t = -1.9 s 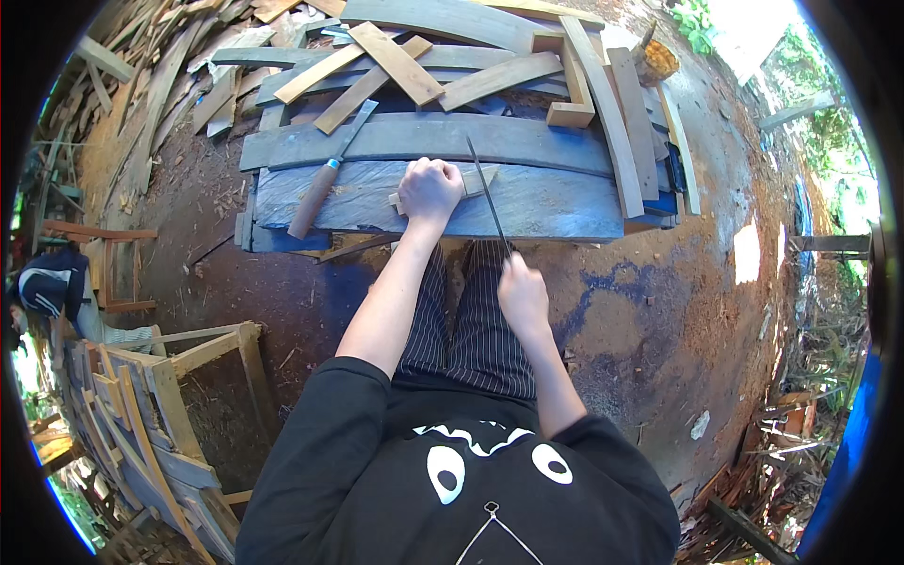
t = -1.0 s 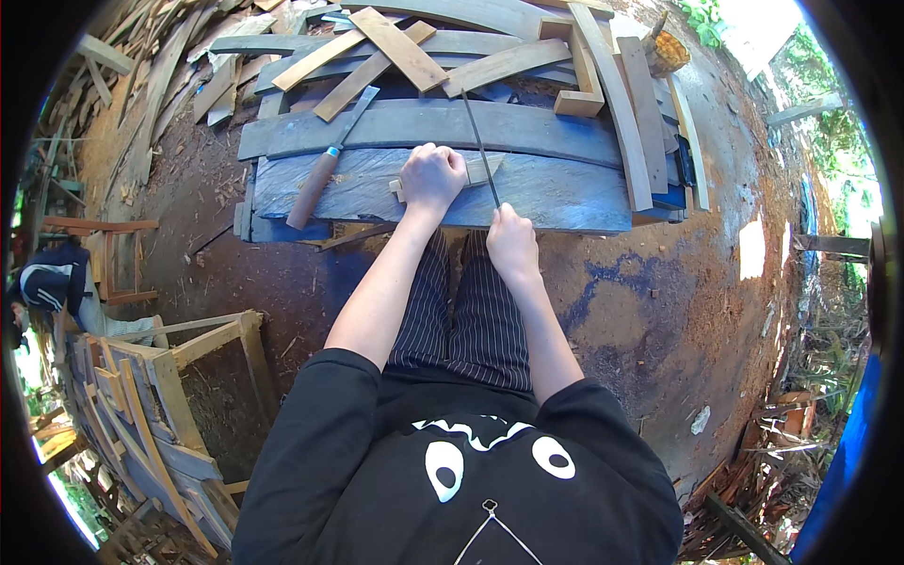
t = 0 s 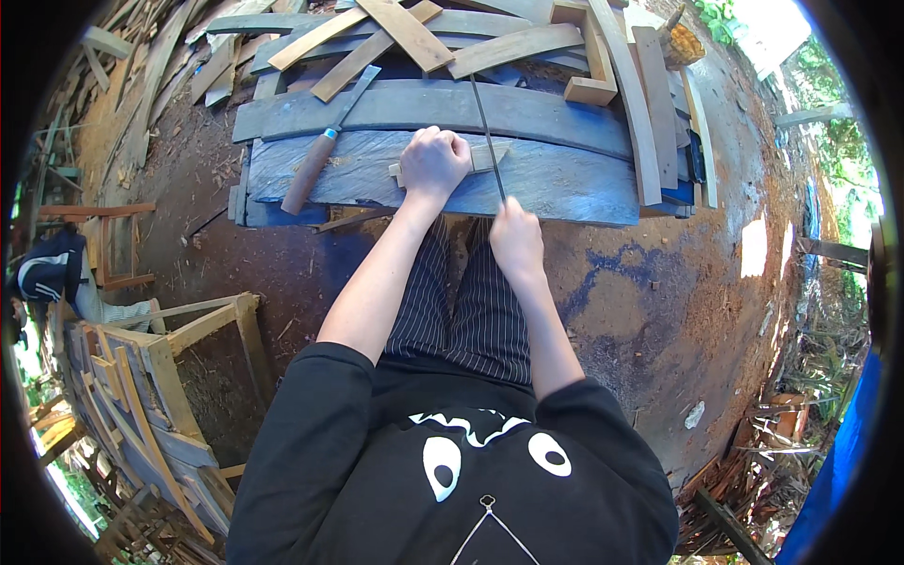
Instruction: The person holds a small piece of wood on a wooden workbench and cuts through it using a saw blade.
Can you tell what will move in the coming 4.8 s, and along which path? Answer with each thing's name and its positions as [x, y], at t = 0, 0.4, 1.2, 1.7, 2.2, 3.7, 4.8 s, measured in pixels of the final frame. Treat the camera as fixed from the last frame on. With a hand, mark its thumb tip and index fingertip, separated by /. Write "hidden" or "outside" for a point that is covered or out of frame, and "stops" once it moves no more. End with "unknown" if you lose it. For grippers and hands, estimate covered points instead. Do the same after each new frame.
long thin dark saw blade: [489, 140] [499, 187] [488, 135] [492, 151] [499, 188] [490, 147] [491, 147]
right hand: [502, 213]/[508, 219] [513, 256]/[517, 264] [502, 204]/[506, 213] [505, 218]/[509, 226] [509, 254]/[513, 263] [498, 218]/[502, 227] [501, 215]/[504, 223]

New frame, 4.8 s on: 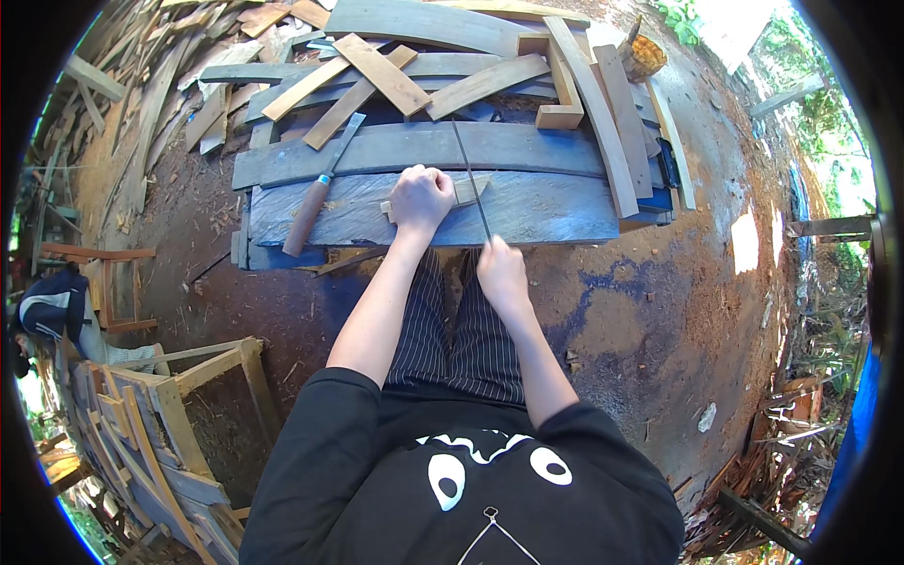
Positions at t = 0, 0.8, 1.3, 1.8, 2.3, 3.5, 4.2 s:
long thin dark saw blade: [472, 181] [474, 199] [470, 175] [471, 177] [477, 200] [483, 215] [474, 186]
right hand: [486, 244]/[490, 252] [488, 263]/[491, 272] [480, 240]/[485, 248] [485, 243]/[489, 253] [490, 264]/[494, 272] [498, 278]/[502, 286] [487, 248]/[491, 258]

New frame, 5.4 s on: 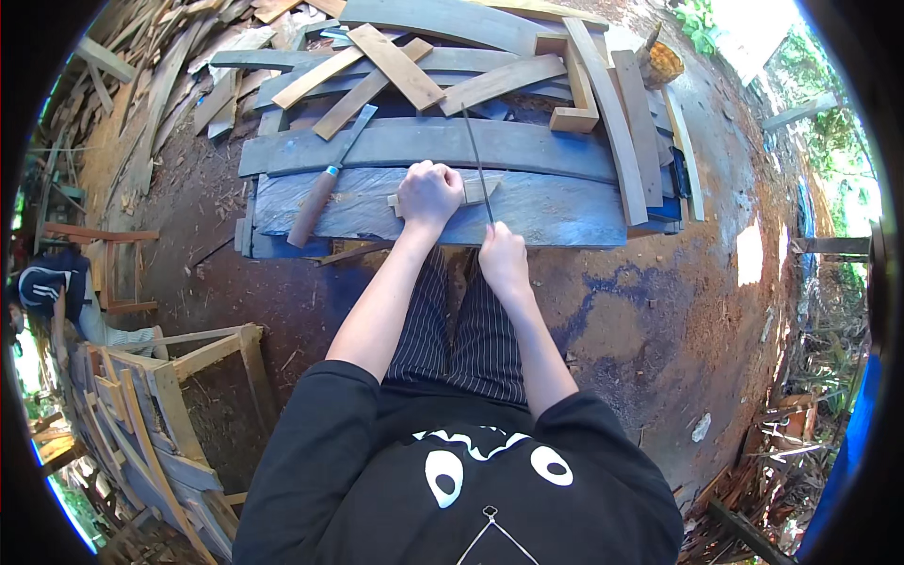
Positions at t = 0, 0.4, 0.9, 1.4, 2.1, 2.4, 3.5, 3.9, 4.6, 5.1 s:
long thin dark saw blade: [479, 167] [479, 162] [484, 188] [484, 187] [500, 251] [527, 282] [497, 219] [488, 211] [476, 166] [477, 171]
right hand: [488, 234]/[493, 243] [490, 230]/[493, 240] [495, 254]/[499, 263] [494, 254]/[498, 263] [517, 335]/[519, 343] [534, 363]/[535, 369] [509, 297]/[512, 303] [502, 282]/[504, 290] [486, 234]/[491, 243] [487, 238]/[492, 247]

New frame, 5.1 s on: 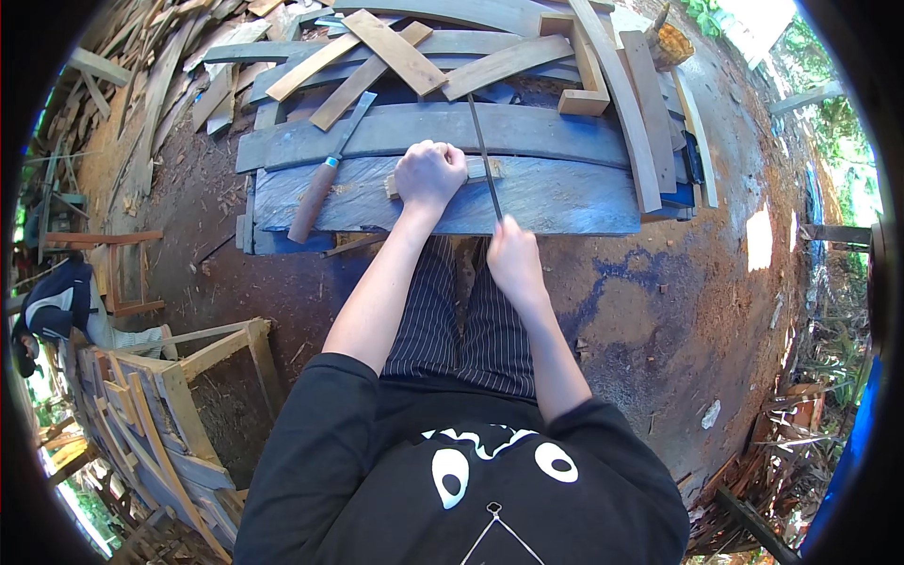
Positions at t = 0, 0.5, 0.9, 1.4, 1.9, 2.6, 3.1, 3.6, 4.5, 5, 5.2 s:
long thin dark saw blade: [486, 158] [501, 167] [496, 157] [503, 195] [492, 168] [496, 160] [495, 160] [493, 152] [495, 154] [494, 155] [498, 184]
small pale wood piece with angled end: [444, 177] [457, 191] stops
left hand: [449, 148]/[443, 159] [463, 164]/[459, 174] [479, 174]/[467, 176] [469, 194]/[465, 182] stops
right hand: [498, 228]/[503, 236] [505, 230]/[509, 240] [505, 223]/[508, 233] [516, 265]/[520, 272] [514, 237]/[518, 245] [508, 232]/[512, 242] [506, 233]/[510, 240] [504, 221]/[509, 230] [506, 221]/[511, 228] [508, 226]/[512, 234] [511, 253]/[515, 262]

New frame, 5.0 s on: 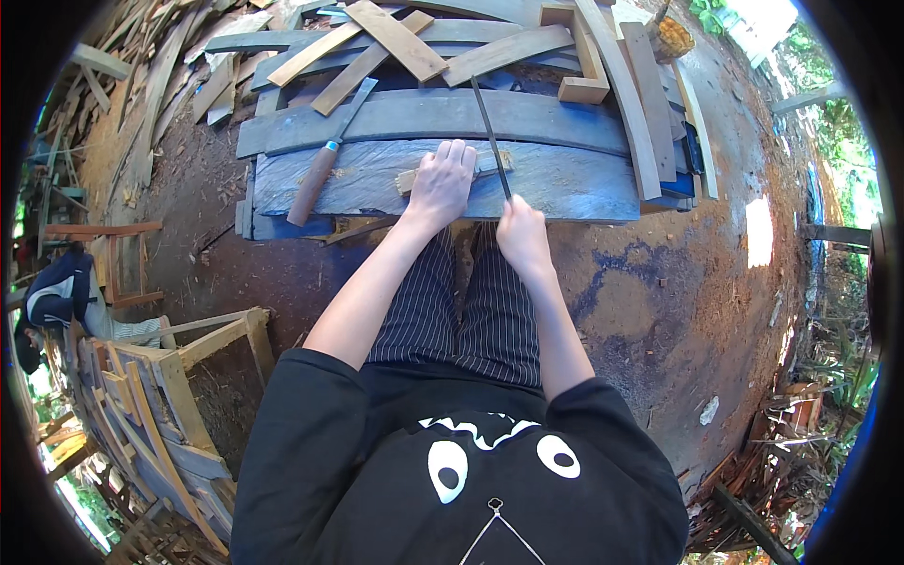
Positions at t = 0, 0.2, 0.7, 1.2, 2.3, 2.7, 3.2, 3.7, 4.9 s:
long thin dark saw blade: [493, 140] [496, 168] [498, 168] [494, 160] [498, 178] [494, 140] [497, 183] [492, 162] [507, 207]
right hand: [506, 210]/[511, 218] [510, 237]/[514, 246] [512, 239]/[515, 246] [511, 232]/[514, 241] [512, 249]/[516, 254] [504, 210]/[509, 217] [514, 254]/[519, 261] [510, 232]/[514, 241] [521, 271]/[524, 277]

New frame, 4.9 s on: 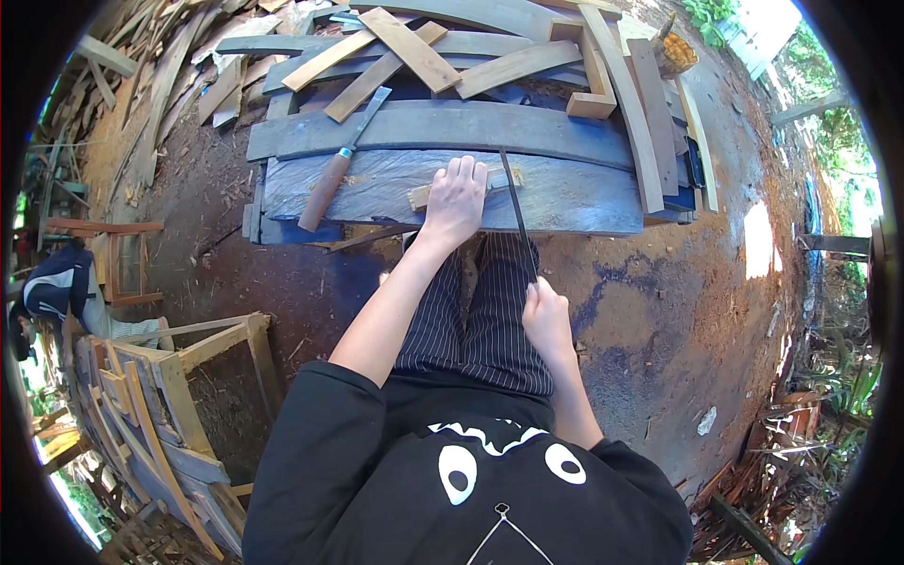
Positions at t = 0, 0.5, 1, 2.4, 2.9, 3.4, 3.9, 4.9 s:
long thin dark saw blade: [520, 219] [515, 207] [512, 200] [500, 159] [500, 172] [502, 192] [502, 194] [489, 150]
left hand: [478, 191]/[480, 177] [478, 190]/[479, 177] [475, 191]/[478, 176] [472, 189]/[475, 172] [467, 187]/[470, 172] stops
right hand: [531, 282]/[534, 288] [524, 271]/[526, 281] [523, 266]/[527, 273] [514, 226]/[517, 234] [512, 237]/[516, 245] [517, 258]/[520, 266] [514, 261]/[518, 269] [503, 218]/[506, 227]

